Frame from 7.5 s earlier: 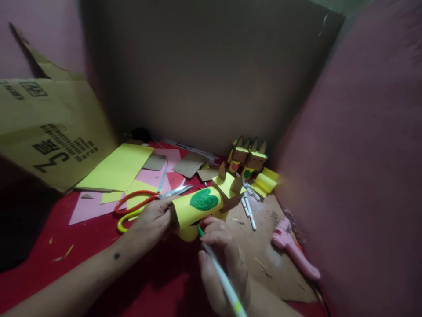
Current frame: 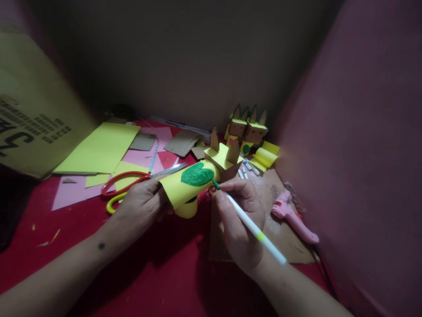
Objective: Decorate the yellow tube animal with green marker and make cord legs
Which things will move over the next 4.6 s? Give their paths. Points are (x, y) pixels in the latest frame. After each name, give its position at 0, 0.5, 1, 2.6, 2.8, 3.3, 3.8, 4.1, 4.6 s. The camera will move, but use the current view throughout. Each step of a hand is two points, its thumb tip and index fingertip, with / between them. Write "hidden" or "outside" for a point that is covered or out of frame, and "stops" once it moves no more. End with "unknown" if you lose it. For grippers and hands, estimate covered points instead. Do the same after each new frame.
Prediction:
white marker with green tip: (250, 222) (241, 240) (240, 227) (216, 222) (212, 227) (213, 229) (208, 231) stops
right hand: (218, 194)/(222, 195) (209, 212)/(210, 214) (199, 207)/(201, 201) (189, 207)/(189, 202) (193, 209)/(192, 209) (193, 211)/(188, 207) (189, 213)/(183, 214) stops

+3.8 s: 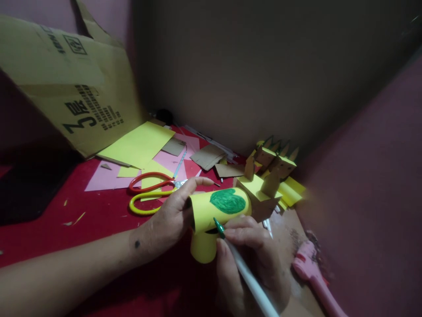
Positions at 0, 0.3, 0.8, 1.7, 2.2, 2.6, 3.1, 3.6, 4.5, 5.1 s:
right hand: (222, 241)/(224, 244) (221, 243)/(222, 243) (221, 244)/(222, 242) (221, 246)/(221, 244) (223, 242)/(222, 241) (223, 245)/(225, 242) (222, 240)/(223, 237) (223, 233)/(225, 235) (221, 235)/(223, 237) (219, 243)/(221, 244)

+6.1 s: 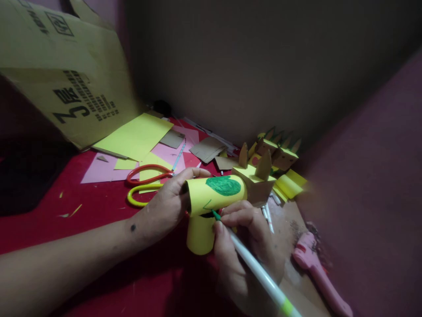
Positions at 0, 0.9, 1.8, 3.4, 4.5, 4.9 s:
white marker with green tip: (257, 268) (261, 262) (260, 262) (267, 262) stops
right hand: (222, 223)/(222, 232) (223, 222)/(227, 222) (221, 222)/(224, 221) (229, 217)/(233, 218) stops

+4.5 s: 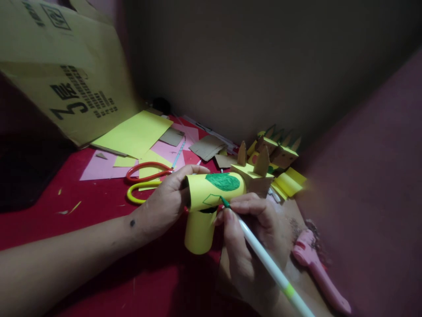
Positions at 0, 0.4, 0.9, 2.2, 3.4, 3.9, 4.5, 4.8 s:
white marker with green tip: (266, 257) (266, 257) (265, 257) (257, 265) (261, 266) stops
right hand: (230, 214)/(233, 215) (230, 214)/(233, 214) (228, 215)/(231, 215) (220, 224)/(221, 226) (218, 225)/(226, 221) (218, 221)/(225, 219) stops

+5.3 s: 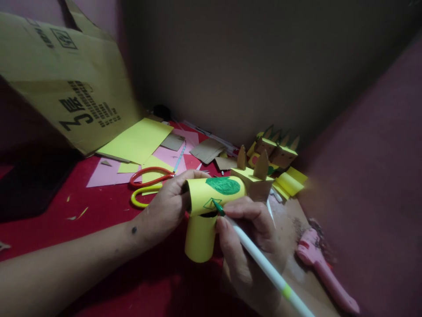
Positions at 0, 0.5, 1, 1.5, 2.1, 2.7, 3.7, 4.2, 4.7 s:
white marker with green tip: (262, 259) (262, 259) (261, 260) (260, 259) (263, 260) (261, 260) (259, 260) (253, 265) (253, 265)
right hand: (219, 223)/(226, 218) (220, 223)/(226, 218) (217, 221)/(224, 218) (217, 220)/(226, 216) (221, 223)/(227, 219) (221, 222)/(226, 217) (218, 223)/(224, 217) (214, 228)/(217, 228) (214, 228)/(216, 228)

